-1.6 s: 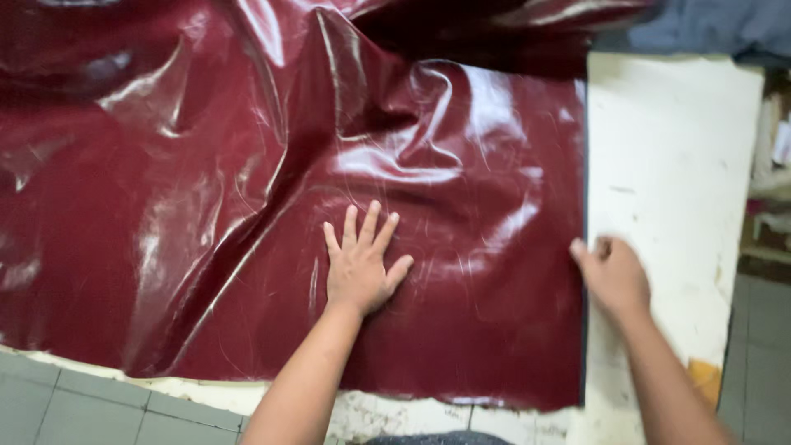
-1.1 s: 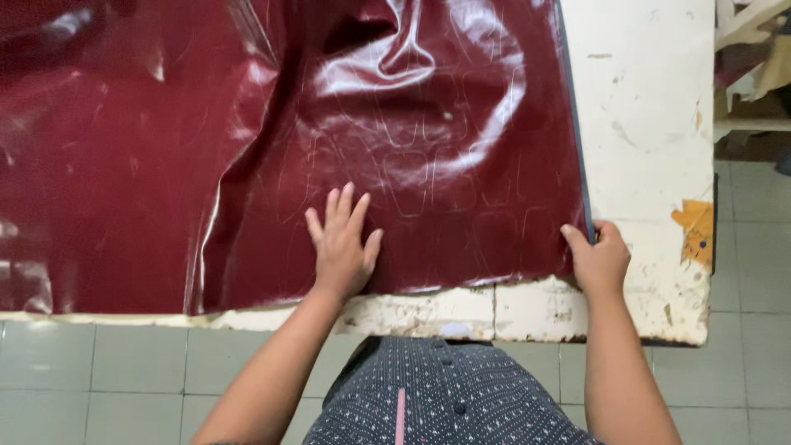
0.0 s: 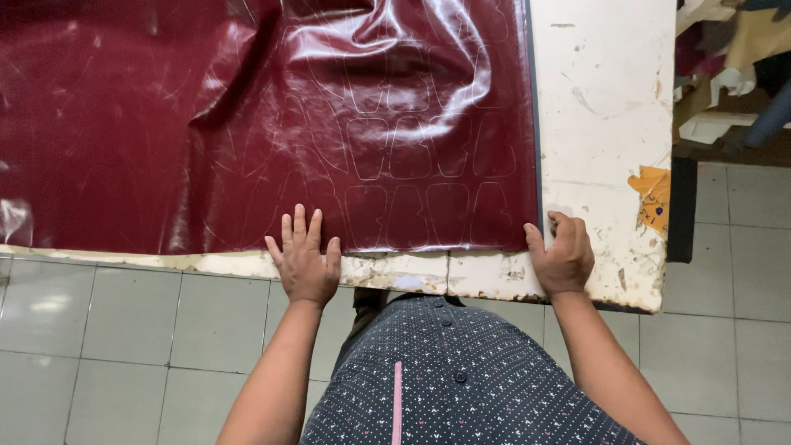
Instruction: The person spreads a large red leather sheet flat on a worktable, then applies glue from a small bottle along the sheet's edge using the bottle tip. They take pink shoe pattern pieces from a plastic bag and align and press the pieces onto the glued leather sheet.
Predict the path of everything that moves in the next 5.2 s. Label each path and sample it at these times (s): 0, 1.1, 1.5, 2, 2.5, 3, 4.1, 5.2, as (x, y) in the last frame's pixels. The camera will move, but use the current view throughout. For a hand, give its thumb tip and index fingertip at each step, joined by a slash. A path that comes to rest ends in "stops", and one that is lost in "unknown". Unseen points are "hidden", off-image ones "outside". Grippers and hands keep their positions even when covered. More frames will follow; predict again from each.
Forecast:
large red leather sheet: (278, 124) (267, 130) (259, 128) (117, 110) stops
thin marking pen: hidden (550, 225) (549, 219) (405, 282) hidden hidden hidden outside
left hand: (340, 233)/(319, 200) (338, 230)/(316, 200) (336, 246)/(315, 215) (388, 300)/(387, 278) (271, 339)/(271, 325) (217, 402)/(222, 387) outside outside
right hand: (526, 221)/(550, 209) (532, 217)/(545, 215) (542, 219)/(545, 211) (419, 264)/(411, 268) (310, 269)/(308, 265) (190, 192)/(187, 192) outside outside

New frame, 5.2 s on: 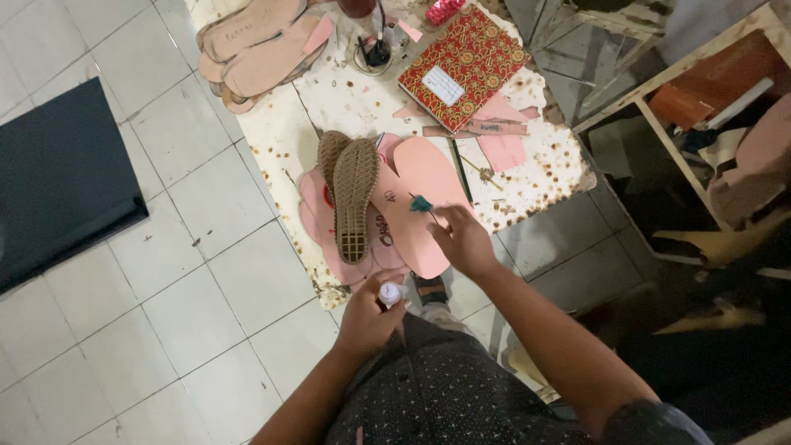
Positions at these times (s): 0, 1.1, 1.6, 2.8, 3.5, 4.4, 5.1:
small white glue bottle with red label: (388, 297) (448, 443) outside outside outside outside outside
small green cloth wad: (420, 204) outside outside outside hidden outside outside
left hand: (404, 306)/(401, 281) outside outside outside outside outside outside
right hand: (426, 224)/(431, 208) outside outside outside outside outside outside

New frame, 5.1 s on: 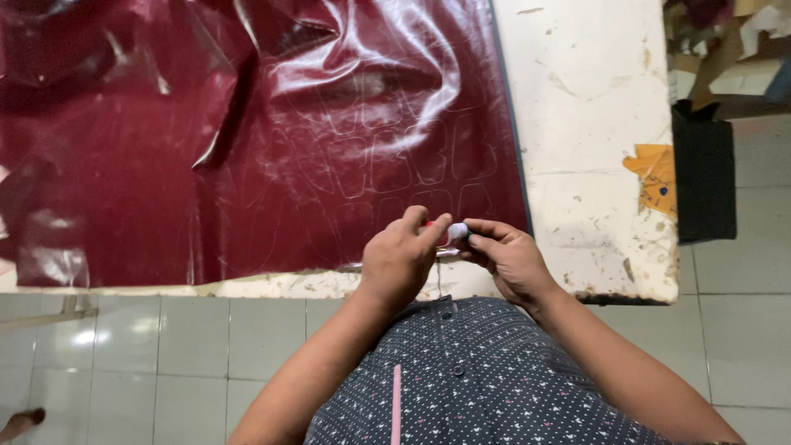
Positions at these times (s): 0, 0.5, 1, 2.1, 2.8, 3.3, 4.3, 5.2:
small white glue bottle with red label: (442, 232) (451, 243) (349, 244) (313, 246) (318, 250) (318, 248) (318, 251) (325, 253)
small green cloth wad: (468, 236) (475, 242) (464, 225) (448, 226) (471, 231) (470, 233) (466, 241) (469, 200)
left hand: (437, 241)/(448, 216) (444, 251)/(450, 224) (368, 247)/(347, 227) (330, 243)/(304, 231) (338, 242)/(308, 234) (338, 240)/(308, 233) (337, 244)/(308, 237) (344, 249)/(315, 242)
right hand: (477, 235)/(467, 223) (484, 238)/(473, 229) (472, 228)/(465, 220) (458, 227)/(457, 222) (476, 234)/(476, 230) (477, 226)/(475, 229) (474, 229)/(477, 230) (475, 196)/(474, 194)

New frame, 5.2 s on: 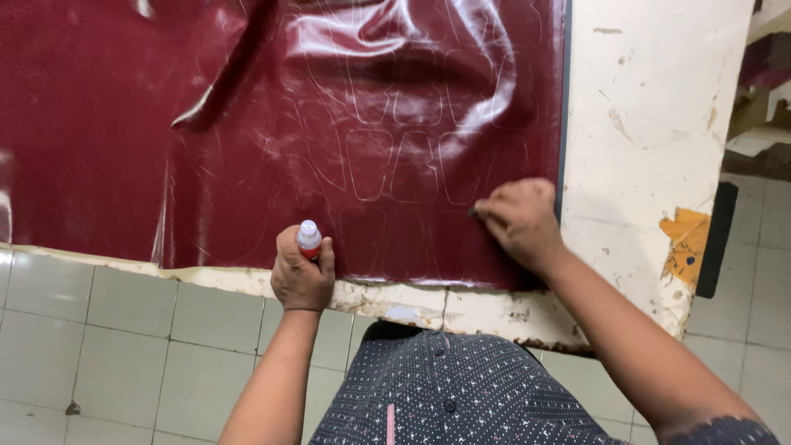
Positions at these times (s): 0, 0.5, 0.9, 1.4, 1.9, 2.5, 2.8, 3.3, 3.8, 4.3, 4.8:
small white glue bottle with red label: (309, 241) (312, 246) (310, 247) (311, 252) (314, 253) (312, 253) (312, 253) (312, 253) (313, 244) (409, 244) (427, 250)
small green cloth wad: (475, 213) (478, 200) (469, 211) (517, 150) (513, 147) (532, 145) (524, 194) (522, 223) (520, 248) (451, 240) (454, 259)
left hand: (330, 240)/(299, 227) (332, 244)/(300, 231) (331, 245)/(298, 231) (331, 250)/(299, 237) (334, 252)/(304, 238) (333, 252)/(302, 237) (333, 252)/(301, 237) (333, 252)/(300, 238) (331, 245)/(303, 230) (394, 261)/(403, 220) (415, 254)/(438, 231)
right hand: (481, 211)/(481, 208) (485, 197)/(485, 194) (478, 208)/(477, 203) (516, 151)/(517, 149) (517, 151)/(517, 147) (527, 148)/(528, 145) (529, 198)/(530, 193) (528, 222)/(527, 219) (528, 247)/(529, 243) (464, 251)/(455, 234) (461, 262)/(451, 246)

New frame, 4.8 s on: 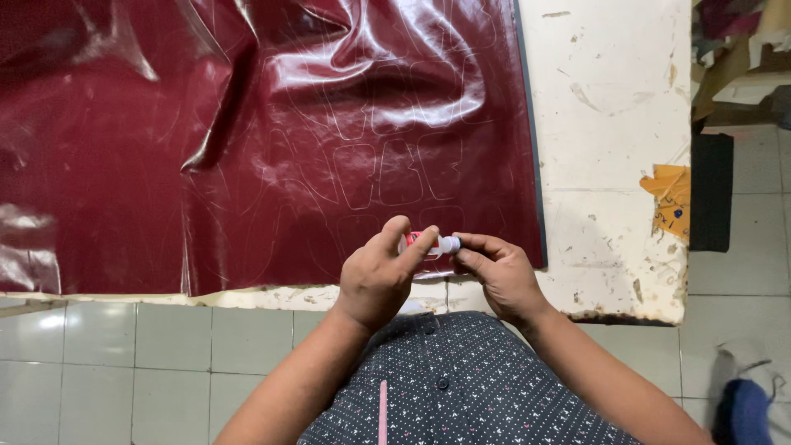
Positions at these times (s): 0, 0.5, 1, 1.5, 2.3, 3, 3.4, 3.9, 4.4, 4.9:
small white glue bottle with red label: (426, 244) (383, 252) (389, 257) (390, 262) (392, 266) (394, 266) (392, 262) (389, 259) (396, 248) (413, 248)
small green cloth wad: (459, 251) (514, 182) (490, 208) (494, 191) (501, 165) (496, 153) (561, 154) (525, 197) (491, 238) (454, 251)
left hand: (416, 250)/(433, 225) (397, 258)/(381, 235) (401, 265)/(385, 242) (402, 270)/(386, 247) (405, 271)/(388, 248) (407, 272)/(388, 247) (405, 269)/(387, 245) (401, 265)/(382, 243) (404, 261)/(394, 229) (406, 258)/(417, 228)
right hand: (465, 252)/(454, 238) (512, 189)/(513, 185) (494, 205)/(494, 208) (504, 190)/(506, 187) (503, 154)/(502, 167) (501, 140)/(494, 146) (546, 145)/(548, 139) (540, 160)/(542, 164) (495, 244)/(490, 227) (454, 259)/(451, 244)

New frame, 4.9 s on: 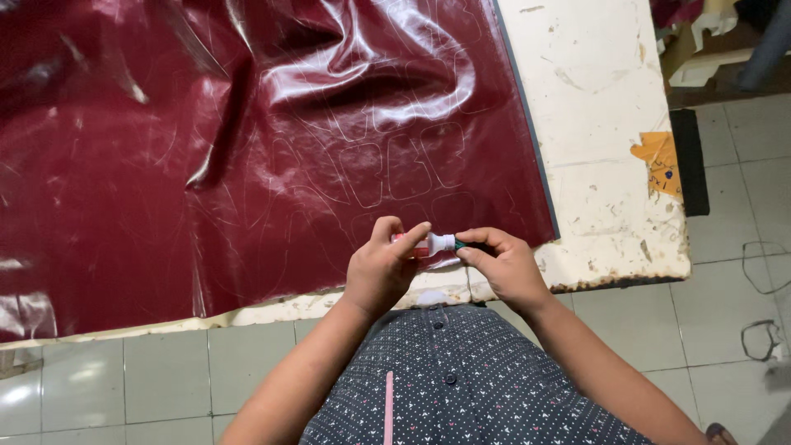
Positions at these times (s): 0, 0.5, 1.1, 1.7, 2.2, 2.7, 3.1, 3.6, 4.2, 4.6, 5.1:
small white glue bottle with red label: (424, 245) (423, 244) (377, 258) (381, 258) stops
small green cloth wad: (462, 245) (456, 253) (502, 208) (497, 208) (501, 229) (488, 195) (503, 239) (504, 231) hidden hidden hidden
left hand: (418, 256)/(427, 223) (411, 258)/(419, 228) (391, 264)/(374, 243) stops
right hand: (464, 252)/(458, 239) (461, 254)/(453, 244) (512, 204)/(508, 202) (506, 201)/(503, 199) (513, 221)/(509, 223) (497, 182)/(497, 183) (511, 225)/(509, 227) (513, 226)/(513, 225) (518, 241)/(517, 243) (536, 222)/(534, 235) (512, 246)/(509, 248)

